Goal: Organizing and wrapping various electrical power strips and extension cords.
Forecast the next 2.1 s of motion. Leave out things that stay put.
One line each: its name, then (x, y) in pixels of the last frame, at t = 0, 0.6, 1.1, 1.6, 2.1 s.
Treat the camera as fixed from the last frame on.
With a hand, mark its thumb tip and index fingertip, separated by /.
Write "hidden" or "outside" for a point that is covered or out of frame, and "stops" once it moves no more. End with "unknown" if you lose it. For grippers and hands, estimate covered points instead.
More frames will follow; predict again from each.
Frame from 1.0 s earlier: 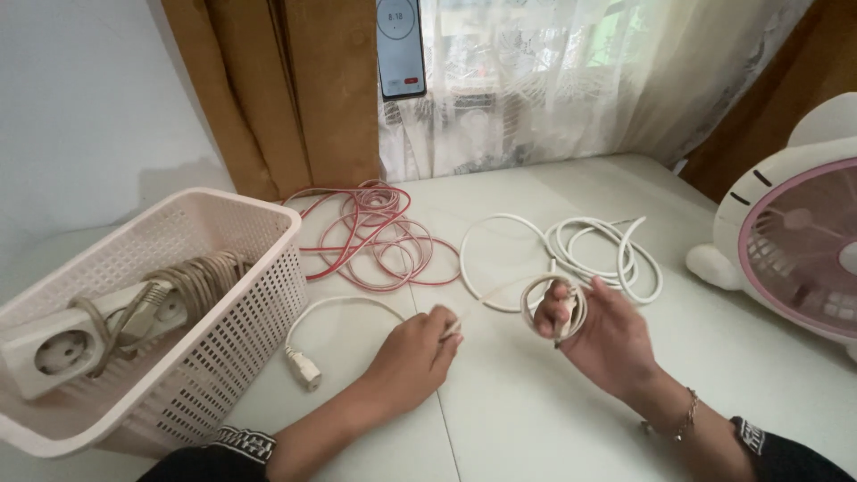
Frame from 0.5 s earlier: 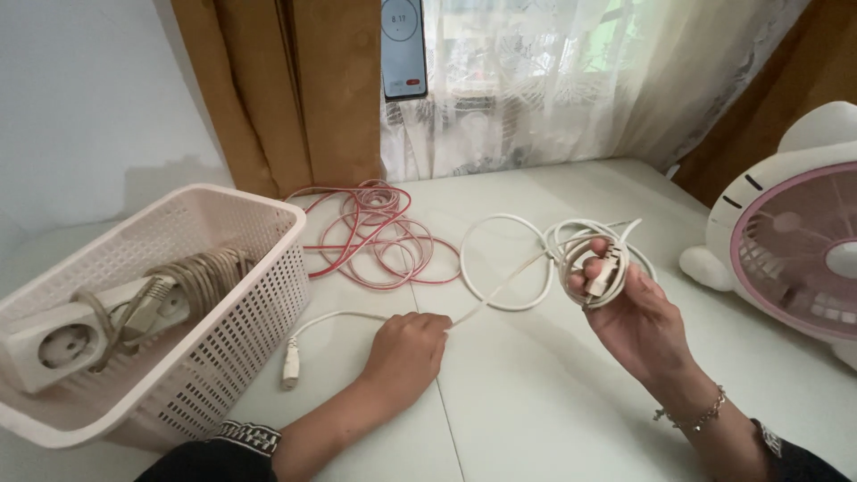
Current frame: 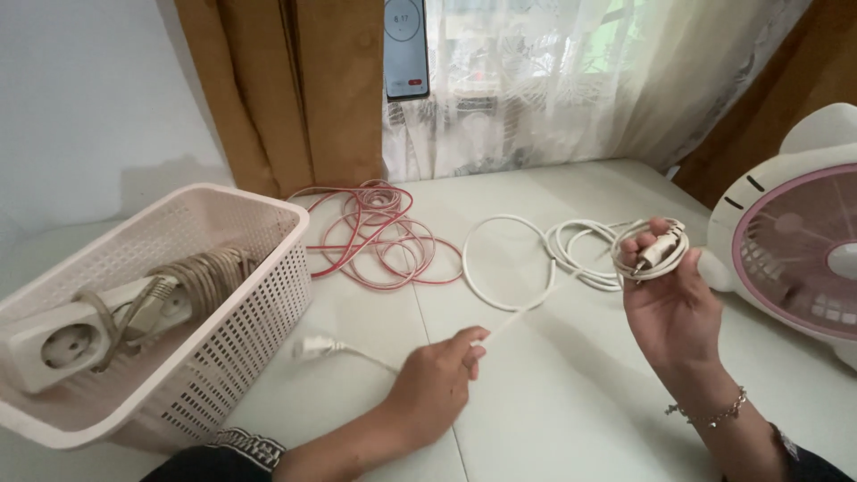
off-white power cord with plugs: (651, 250) (586, 283) (528, 323) (549, 339) (616, 294)
left hand: (471, 359)/(486, 334) (488, 353)/(507, 363) (480, 327)/(494, 344) (447, 334)/(456, 324) (447, 328)/(439, 327)
right hand: (697, 244)/(656, 226) (571, 302)/(575, 269) (523, 357)/(520, 329) (568, 352)/(556, 365) (661, 286)/(634, 317)

